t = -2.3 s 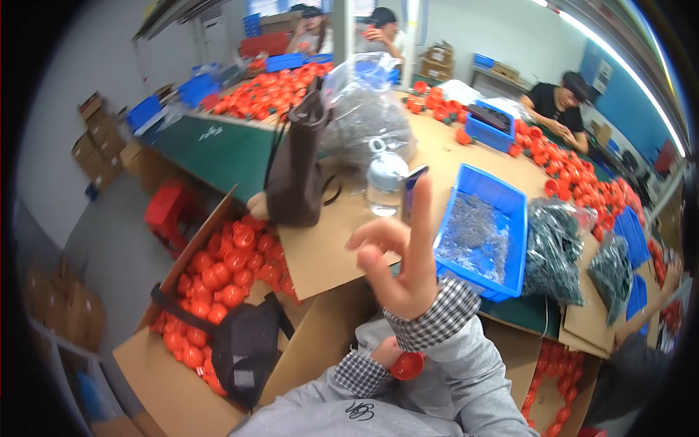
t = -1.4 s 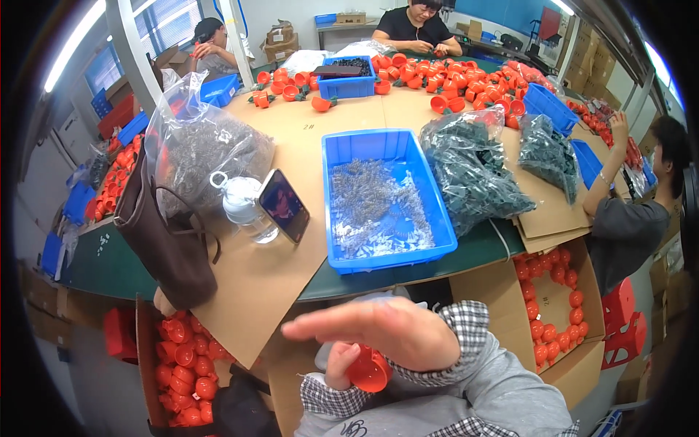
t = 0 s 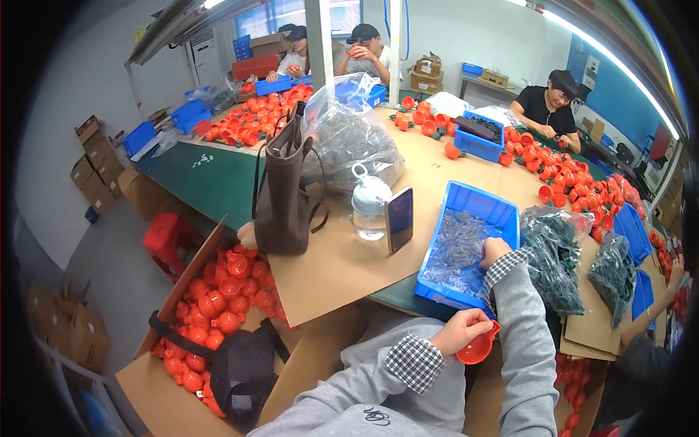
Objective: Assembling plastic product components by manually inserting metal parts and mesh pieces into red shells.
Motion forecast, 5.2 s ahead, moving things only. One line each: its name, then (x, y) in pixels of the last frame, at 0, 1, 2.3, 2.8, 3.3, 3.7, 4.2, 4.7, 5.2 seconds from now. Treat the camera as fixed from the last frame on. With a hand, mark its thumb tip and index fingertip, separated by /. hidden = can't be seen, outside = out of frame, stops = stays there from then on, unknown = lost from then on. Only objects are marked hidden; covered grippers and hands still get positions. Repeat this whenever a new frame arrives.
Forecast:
red plastic cup shell: (476, 345) (470, 345) (475, 344) (491, 357) (495, 361) (496, 357) (496, 358) (493, 362) (484, 359)
left hand: (490, 324)/(491, 328) (477, 324)/(483, 324) (483, 325)/(484, 318) (502, 345)/(503, 338) (511, 354)/(509, 342) (510, 352)/(505, 343) (509, 351)/(504, 344) (507, 352)/(503, 344) (500, 346)/(498, 343)
right hand: (482, 262)/(485, 256) (515, 312)/(515, 306) (492, 326)/(496, 318) (508, 348)/(515, 338) (511, 355)/(514, 345) (507, 352)/(511, 343) (510, 353)/(513, 344) (507, 351)/(509, 345) (542, 330)/(540, 319)

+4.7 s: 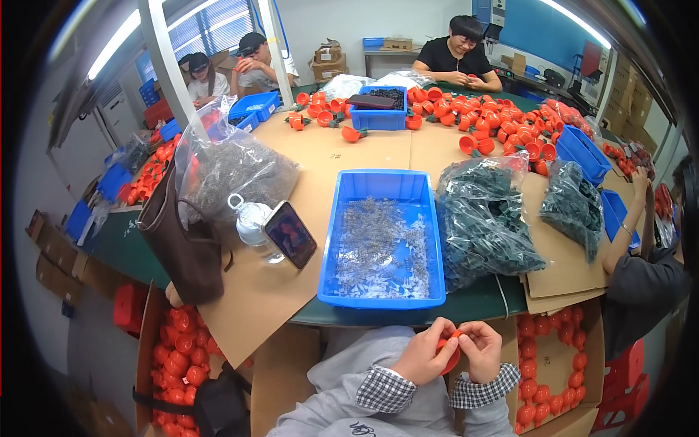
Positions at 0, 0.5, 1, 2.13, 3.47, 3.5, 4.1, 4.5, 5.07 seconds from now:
red plastic cup shell: (448, 353) (435, 353) (437, 358) (436, 357) (384, 320) (381, 317) (395, 330) (390, 341) (345, 336)
dark green plastic connector: hidden hidden hidden (469, 201) (435, 234) (434, 237) (428, 307) (430, 311) hidden
left hand: (458, 340)/(453, 330) (449, 335)/(447, 331) (450, 339)/(449, 337) (452, 336)/(452, 334) (376, 299)/(390, 284) (370, 295)/(383, 279) (389, 325)/(393, 295) (374, 324)/(395, 310) (322, 317)/(356, 307)
right hand: (461, 337)/(462, 329) (493, 307)/(487, 296) (491, 222)/(494, 214) (468, 181)/(463, 183) (411, 238)/(407, 235) (412, 240)/(407, 237) (411, 305)/(403, 296) (411, 318)/(408, 306) (442, 424)/(428, 432)

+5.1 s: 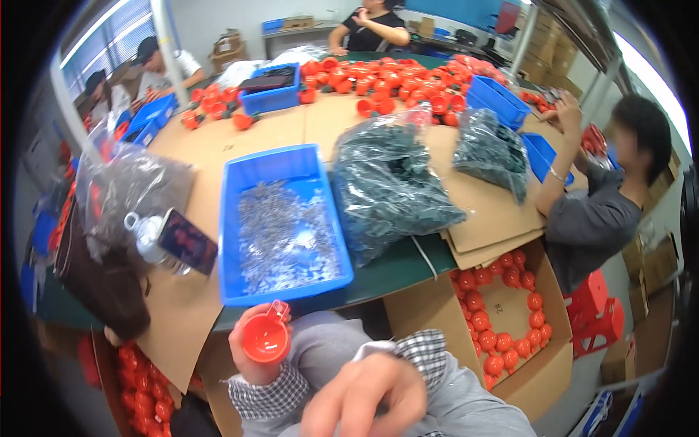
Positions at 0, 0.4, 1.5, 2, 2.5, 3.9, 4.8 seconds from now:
red plastic cup shell: (265, 336) (288, 334) (317, 339) (316, 339) (315, 337) (316, 344) (317, 335)
dark green plastic connector: hidden hidden (371, 350) (373, 335) (375, 317) (334, 328) (346, 328)
left hand: (236, 322)/(269, 303) (257, 317)/(291, 303) (292, 328)/(322, 308) (295, 324)/(326, 313) (294, 315)/(327, 313) (295, 324)/(324, 328) (334, 342)/(314, 308)
right hand: outside outside (367, 353)/(361, 345) (369, 340)/(361, 336) (373, 331)/(369, 300) (343, 342)/(326, 318) (344, 343)/(326, 326)

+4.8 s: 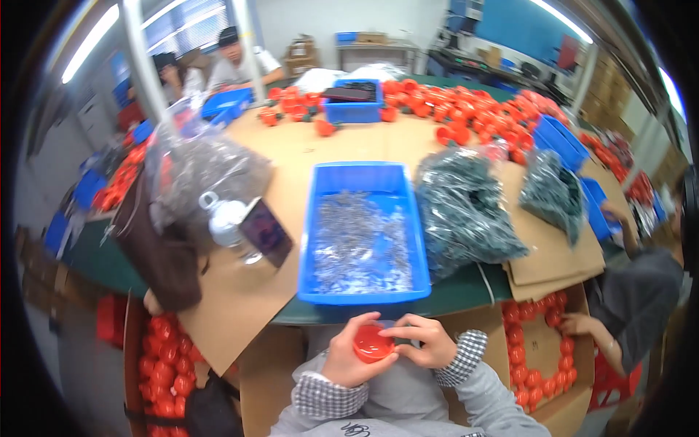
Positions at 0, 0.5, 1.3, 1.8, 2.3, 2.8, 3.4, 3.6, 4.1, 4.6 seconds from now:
dark green plastic connector: (402, 339) (386, 334) hidden hidden hidden hidden hidden hidden hidden hidden
red plastic cup shell: hidden hidden hidden hidden (171, 374) (342, 372) (408, 344) (409, 346) (416, 336) (416, 337)
left hand: (389, 350)/(374, 317) (382, 342)/(361, 332) (205, 373)/(206, 359) (184, 373)/(169, 378) (179, 392)/(150, 355) (322, 354)/(346, 343) (394, 323)/(409, 312) (397, 323)/(412, 312) (402, 320)/(411, 303) (403, 320)/(407, 305)
right hand: (396, 353)/(384, 335) (387, 346)/(377, 328) (430, 179)/(426, 158) (380, 259)/(371, 249) (379, 262)/(374, 258) (376, 256)/(373, 255) (377, 267)/(372, 268) (376, 261)/(373, 259) (374, 246)/(372, 246) (376, 259)/(373, 253)

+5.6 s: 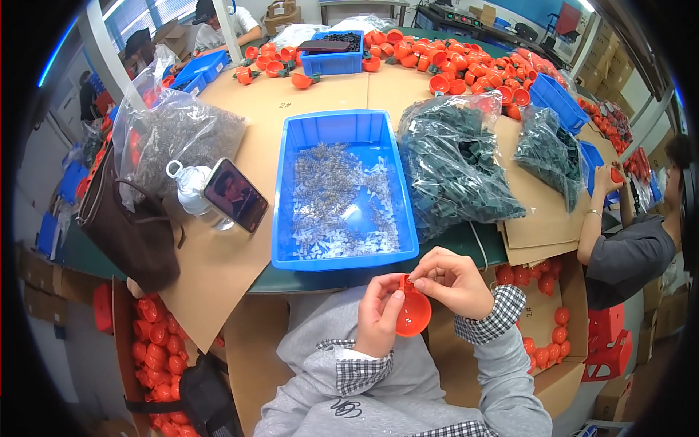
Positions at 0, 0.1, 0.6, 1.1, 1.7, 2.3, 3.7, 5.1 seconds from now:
dark green plastic connector: hidden hidden hidden hidden hidden hidden (479, 195) (426, 297)
left hand: (402, 292)/(403, 276) (402, 292)/(402, 276) (417, 290)/(412, 280) (418, 287)/(416, 277) (403, 294)/(407, 275) (399, 288)/(407, 270) (399, 290)/(412, 269) (385, 295)/(409, 289)
right hand: (420, 283)/(415, 280) (418, 284)/(415, 279) (424, 292)/(421, 285) (445, 287)/(440, 278) (428, 285)/(424, 270) (425, 282)/(423, 264) (482, 196)/(479, 171) (435, 305)/(421, 286)

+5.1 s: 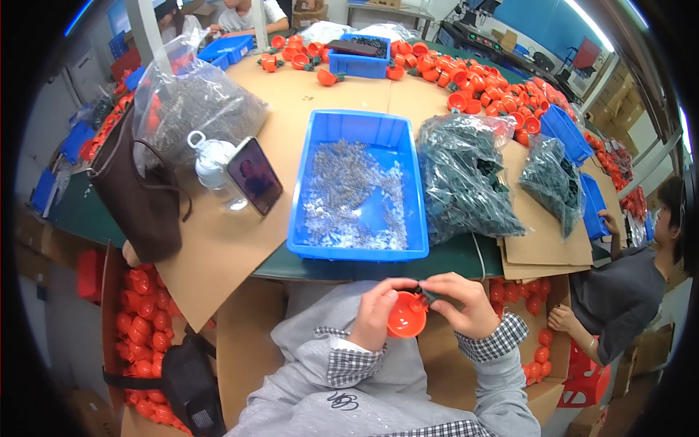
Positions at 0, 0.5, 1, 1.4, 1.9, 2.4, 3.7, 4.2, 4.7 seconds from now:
red plastic cup shell: (406, 315) (406, 312) (374, 308) (385, 218) hidden hidden hidden hidden hidden
dark green plastic connector: (430, 296) (437, 307) (408, 305) (419, 220) hidden hidden hidden hidden hidden
red plastic cup shell: hidden hidden hidden hidden hidden hidden (319, 321) (382, 311) (401, 295)
left hand: (393, 290)/(415, 288) (395, 283)/(415, 295) (395, 319)/(373, 299) (343, 338)/(316, 286) (179, 313)/(165, 310) (198, 306)/(189, 297) (295, 296)/(332, 301) (372, 288)/(388, 282) (392, 274)/(402, 267)
right hand: (438, 305)/(428, 285) (429, 317)/(420, 297) (405, 319)/(393, 301) (430, 220)/(421, 215) (386, 199)/(379, 190) (373, 236)/(370, 229) (368, 223)/(360, 215) (367, 229)/(366, 227) (374, 216)/(371, 209)

